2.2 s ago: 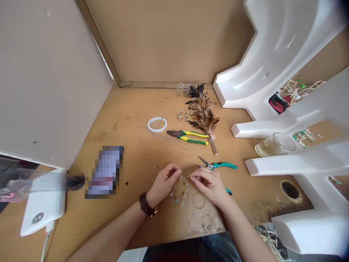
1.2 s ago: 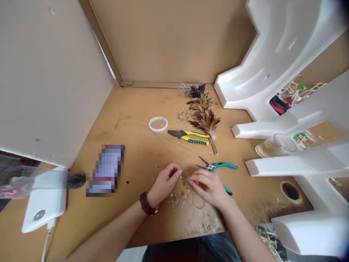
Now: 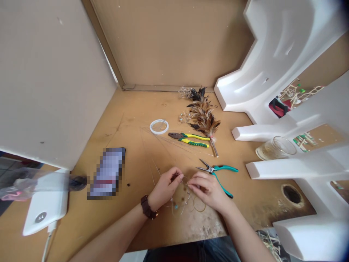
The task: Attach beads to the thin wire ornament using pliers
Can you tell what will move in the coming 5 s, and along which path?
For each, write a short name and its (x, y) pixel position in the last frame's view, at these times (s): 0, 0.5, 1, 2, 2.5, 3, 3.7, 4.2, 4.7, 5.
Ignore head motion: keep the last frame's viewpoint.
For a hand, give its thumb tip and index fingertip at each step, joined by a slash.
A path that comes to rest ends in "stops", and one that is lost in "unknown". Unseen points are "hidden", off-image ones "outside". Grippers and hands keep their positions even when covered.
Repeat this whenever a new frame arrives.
beaded thin wire ornament: (180, 196) (183, 193) (183, 196) (184, 182) (190, 187) (192, 184) (192, 181) (192, 181) (191, 184) (191, 186)
left hand: (183, 175)/(182, 180) (184, 179)/(187, 177) (183, 178)/(185, 180) (176, 172)/(177, 171) (183, 179)/(189, 179) (183, 180)/(188, 179) (182, 177)/(185, 176) (181, 177)/(185, 176) (184, 180)/(189, 178) (184, 182)/(192, 179)
right hand: (191, 186)/(187, 186) (192, 181)/(191, 183) (192, 178)/(190, 174) (193, 179)/(194, 171) (193, 177)/(194, 175) (193, 178)/(192, 175) (196, 173)/(195, 172) (196, 172)/(196, 172) (194, 175)/(195, 175) (192, 178)/(191, 177)

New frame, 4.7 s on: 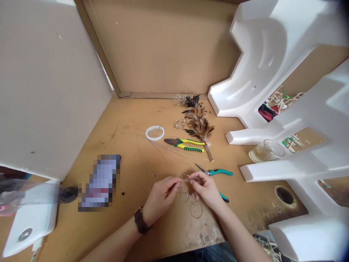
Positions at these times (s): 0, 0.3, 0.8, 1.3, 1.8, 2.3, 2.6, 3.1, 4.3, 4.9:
beaded thin wire ornament: (187, 189) (187, 191) (185, 194) (185, 193) (181, 191) (180, 194) (178, 196) (178, 195) (179, 202) (176, 203)
teal-handled needle-nose pliers: (213, 175) (213, 175) (213, 175) (213, 175) (213, 175) (213, 175) (213, 175) (213, 175) (214, 177) (219, 187)
left hand: (180, 185)/(185, 184) (180, 188)/(187, 184) (179, 188)/(183, 187) (179, 186)/(181, 189) (178, 180)/(181, 182) (175, 178)/(179, 182) (176, 177)/(179, 181) (175, 176)/(179, 181) (175, 179)/(178, 186) (175, 179)/(177, 187)
right hand: (189, 180)/(190, 180) (188, 184)/(187, 182) (187, 185)/(184, 185) (188, 185)/(185, 183) (186, 183)/(188, 182) (184, 185)/(185, 185) (184, 185)/(185, 185) (186, 187)/(183, 184) (216, 192)/(213, 170) (230, 193)/(217, 179)

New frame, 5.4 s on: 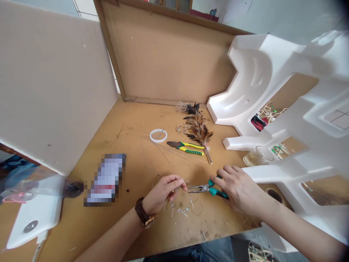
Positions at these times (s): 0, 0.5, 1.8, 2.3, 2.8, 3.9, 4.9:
beaded thin wire ornament: (182, 199) (182, 201) (182, 206) (185, 196) (184, 197) (187, 190) (184, 194)
teal-handled needle-nose pliers: (214, 189) (215, 191) (225, 194) (217, 196) (216, 197) (213, 192) (207, 195)
left hand: (183, 179)/(185, 188) (184, 181)/(185, 190) (182, 180)/(181, 188) (181, 176)/(187, 182) (180, 176)/(187, 180) (185, 184)/(186, 179) (180, 179)/(182, 184)
right hand: (225, 192)/(214, 183) (226, 196)/(217, 188) (241, 203)/(228, 195) (229, 205)/(219, 193) (227, 207)/(215, 195) (220, 201)/(214, 189) (212, 203)/(210, 188)

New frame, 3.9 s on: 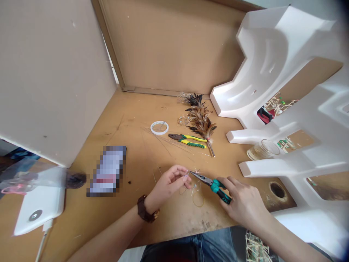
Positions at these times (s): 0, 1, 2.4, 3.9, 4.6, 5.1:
beaded thin wire ornament: (189, 183) (187, 187) (187, 187) (186, 185) (182, 177) (179, 174)
teal-handled needle-nose pliers: (216, 186) (210, 189) (209, 188) (208, 188) (202, 191) (215, 179)
left hand: (188, 177)/(188, 173) (182, 173)/(185, 178) (183, 172)/(184, 181) (181, 172)/(183, 181) (178, 171)/(182, 171) (172, 159)/(175, 167)
right hand: (223, 195)/(217, 183) (215, 196)/(213, 181) (213, 195)/(212, 180) (213, 192)/(212, 181) (205, 199)/(205, 185) (214, 186)/(213, 172)

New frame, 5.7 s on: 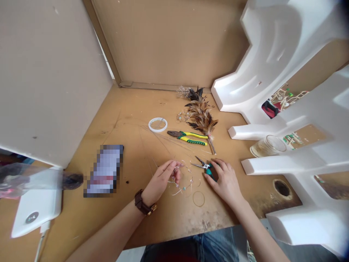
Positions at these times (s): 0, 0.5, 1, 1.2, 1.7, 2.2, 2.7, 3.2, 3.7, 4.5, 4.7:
beaded thin wire ornament: (182, 178) (187, 175) (181, 172) (180, 171) (180, 167) (183, 190) (182, 196) stops
thin wire strand: hidden hidden hidden hidden hidden hidden hidden hidden (180, 143) (178, 161) (179, 163)
left hand: (176, 162)/(183, 167) (178, 163)/(185, 164) (174, 160)/(180, 160) (173, 160)/(179, 160) (171, 159)/(177, 157) (161, 153)/(163, 154) (173, 165)/(172, 174) (181, 175)/(176, 185) (183, 177)/(178, 187) (177, 170)/(178, 172) (177, 171)/(177, 175)
right hand: (208, 173)/(210, 162) (190, 157)/(190, 159) (190, 160)/(190, 158) (192, 157)/(190, 156) (190, 163)/(187, 154) (189, 178)/(179, 174) (208, 148)/(206, 148) (193, 151)/(193, 152) (183, 149)/(185, 144) (185, 168)/(181, 168) (187, 170)/(184, 172)

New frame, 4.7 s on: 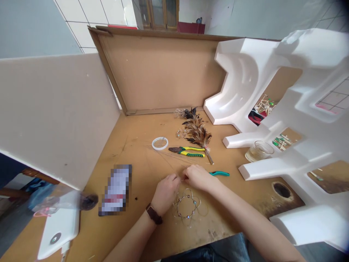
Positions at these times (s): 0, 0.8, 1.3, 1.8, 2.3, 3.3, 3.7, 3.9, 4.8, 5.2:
thin wire strand: (180, 175) (183, 180) (184, 178) (185, 178) (185, 181) (186, 183) (185, 184) stops
left hand: (178, 182)/(179, 187) (182, 180)/(182, 182) (183, 179)/(182, 182) (182, 179)/(182, 182) (184, 182)/(183, 184) stops
right hand: (187, 180)/(185, 182) (187, 181)/(185, 180) (188, 179)/(187, 179) (189, 180)/(187, 180) (189, 182)/(189, 183) (184, 184)/(188, 181) (188, 184)/(185, 176) (207, 184)/(203, 171) (218, 178)/(210, 173) (217, 177)/(208, 174)

